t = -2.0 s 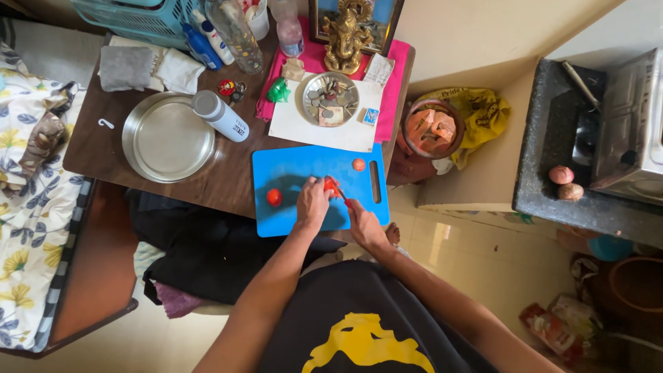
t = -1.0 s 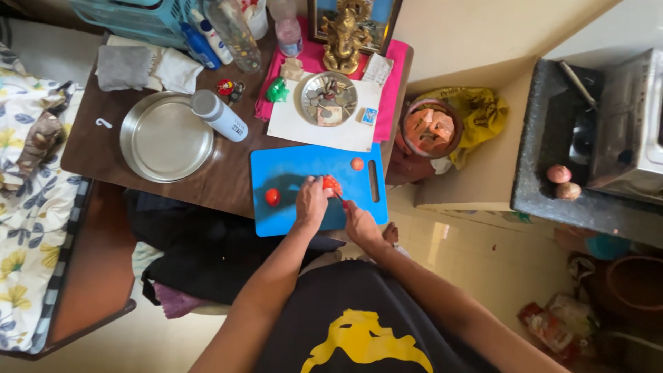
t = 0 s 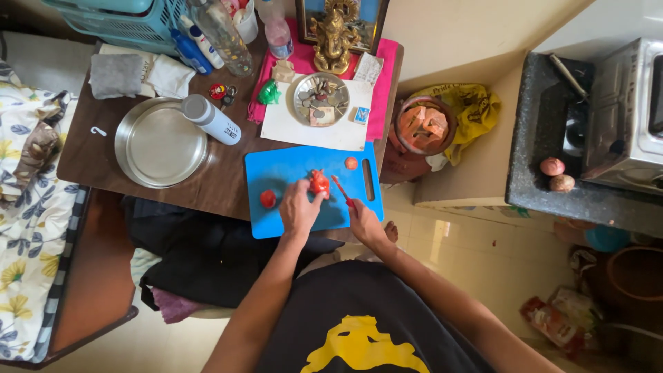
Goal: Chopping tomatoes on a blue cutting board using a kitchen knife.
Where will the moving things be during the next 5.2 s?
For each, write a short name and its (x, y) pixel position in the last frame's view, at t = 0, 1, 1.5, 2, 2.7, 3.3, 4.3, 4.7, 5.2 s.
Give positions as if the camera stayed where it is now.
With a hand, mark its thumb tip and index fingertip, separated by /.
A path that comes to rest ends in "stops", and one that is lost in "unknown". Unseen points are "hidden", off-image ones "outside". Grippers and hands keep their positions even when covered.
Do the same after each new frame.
red-handled kitchen knife: (344, 193) (339, 197) (332, 190) (337, 196) (382, 195) (339, 171) (312, 167) (327, 157) (335, 161)
cut red tomato pieces: (319, 184) (323, 188) (322, 187) (323, 186) (370, 183) (301, 160) (289, 159) (301, 158) (313, 162)
left hand: (324, 193)/(309, 185) (324, 198)/(319, 186) (324, 195)/(318, 186) (325, 196)/(321, 189) (373, 185)/(373, 176) (302, 163)/(302, 152) (288, 149)/(294, 160) (302, 148)/(304, 166) (317, 158)/(317, 160)
right hand: (351, 207)/(349, 203) (347, 213)/(345, 203) (339, 201)/(335, 192) (347, 211)/(344, 200) (385, 209)/(384, 199) (347, 186)/(342, 173) (321, 182)/(320, 171) (337, 172)/(333, 160) (344, 173)/(340, 164)

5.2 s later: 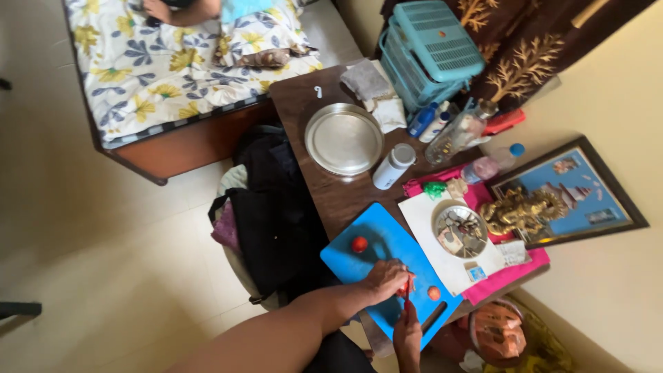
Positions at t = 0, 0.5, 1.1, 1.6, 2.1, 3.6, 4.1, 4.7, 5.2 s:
red-handled kitchen knife: (407, 295) (424, 305) (412, 310) (413, 314) (406, 304) (419, 327) (418, 326) (412, 322) (414, 321)
cut red tomato pieces: (405, 286) (410, 280) (407, 291) (404, 289) (404, 290) (406, 291) (410, 288) (417, 293) (402, 287)
left hand: (411, 288)/(408, 288) (408, 280)/(408, 283) (405, 288)/(405, 290) (404, 287)/(403, 286) (403, 286)/(404, 287) (405, 299)/(409, 285) (413, 296)/(415, 282) (415, 299)/(423, 290) (404, 290)/(408, 288)
right hand: (404, 311)/(407, 301) (418, 327)/(422, 314) (409, 325)/(413, 315) (409, 329)/(414, 319) (403, 322)/(408, 312) (414, 342)/(419, 334) (413, 341)/(414, 333) (408, 336)/(408, 330) (407, 336)/(408, 328)

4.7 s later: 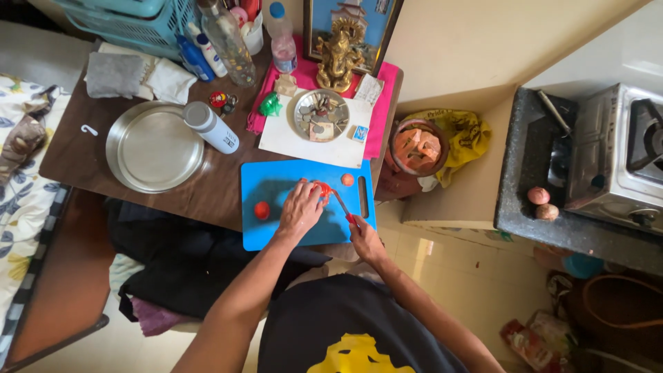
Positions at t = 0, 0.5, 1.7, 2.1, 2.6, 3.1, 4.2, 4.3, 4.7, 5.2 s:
red-handled kitchen knife: (345, 210) (347, 208) (331, 214) (330, 215) (330, 218) (328, 214) (345, 207) (348, 207) (354, 211) (349, 208)
left hand: (321, 202)/(319, 189) (313, 201)/(315, 196) (314, 203)/(311, 197) (312, 202)/(311, 202) (312, 203)/(311, 203) (310, 203)/(311, 204) (302, 152)/(294, 152) (304, 148)/(295, 149) (303, 149)/(298, 150) (308, 186)/(307, 184)
right hand: (350, 223)/(349, 218) (352, 222)/(349, 215) (338, 230)/(336, 218) (339, 231)/(337, 220) (338, 233)/(334, 223) (336, 228)/(333, 217) (352, 224)/(352, 217) (355, 224)/(354, 217) (360, 228)/(359, 221) (354, 225)/(353, 218)

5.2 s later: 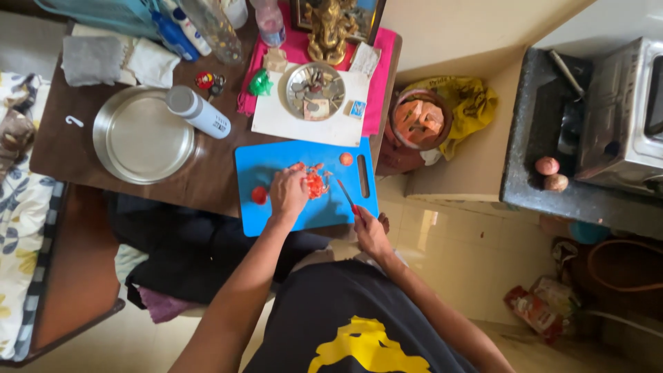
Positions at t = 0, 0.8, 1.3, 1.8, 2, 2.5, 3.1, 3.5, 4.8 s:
red-handled kitchen knife: (349, 199) (318, 199) (335, 210) (325, 201) (324, 199) (329, 207) (328, 215) (334, 211) (326, 209)
left hand: (305, 179)/(304, 176) (307, 202)/(304, 198) (310, 197)/(303, 192) (312, 197)/(307, 195) (312, 195)/(308, 191) (308, 189)/(307, 190) (308, 187)/(306, 189) (310, 195)/(316, 189) (307, 192)/(306, 192)
right hand: (355, 217)/(354, 209) (329, 217)/(326, 200) (343, 229)/(343, 214) (333, 218)/(330, 204) (333, 215)/(328, 205) (335, 225)/(335, 208) (337, 231)/(334, 219) (340, 228)/(341, 214) (335, 224)/(332, 211)

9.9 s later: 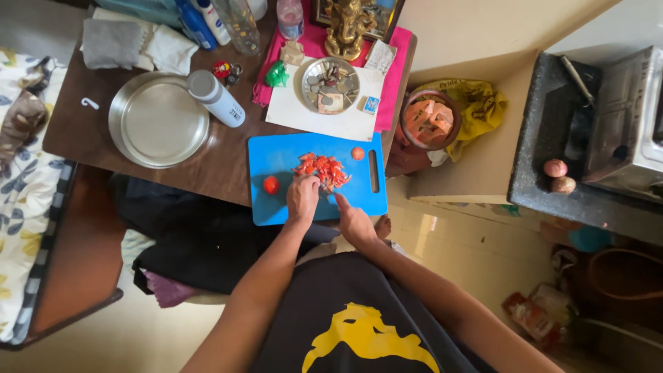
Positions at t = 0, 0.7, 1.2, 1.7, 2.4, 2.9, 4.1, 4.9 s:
red-handled kitchen knife: (333, 193) (333, 192) (335, 188) (360, 198) (347, 182) (347, 190) (365, 193) (352, 186)
left hand: (317, 182)/(317, 183) (317, 182)/(316, 184) (317, 181)/(316, 182) (339, 174)/(339, 168) (330, 173)/(328, 178) (330, 174)/(328, 173) (345, 176)/(348, 175) (340, 175)/(338, 177)
right hand: (341, 209)/(338, 196) (341, 208)/(339, 194) (346, 205)/(343, 193) (365, 221)/(364, 206) (352, 202)/(351, 184) (354, 209)/(353, 192) (368, 213)/(369, 200) (358, 204)/(358, 190)

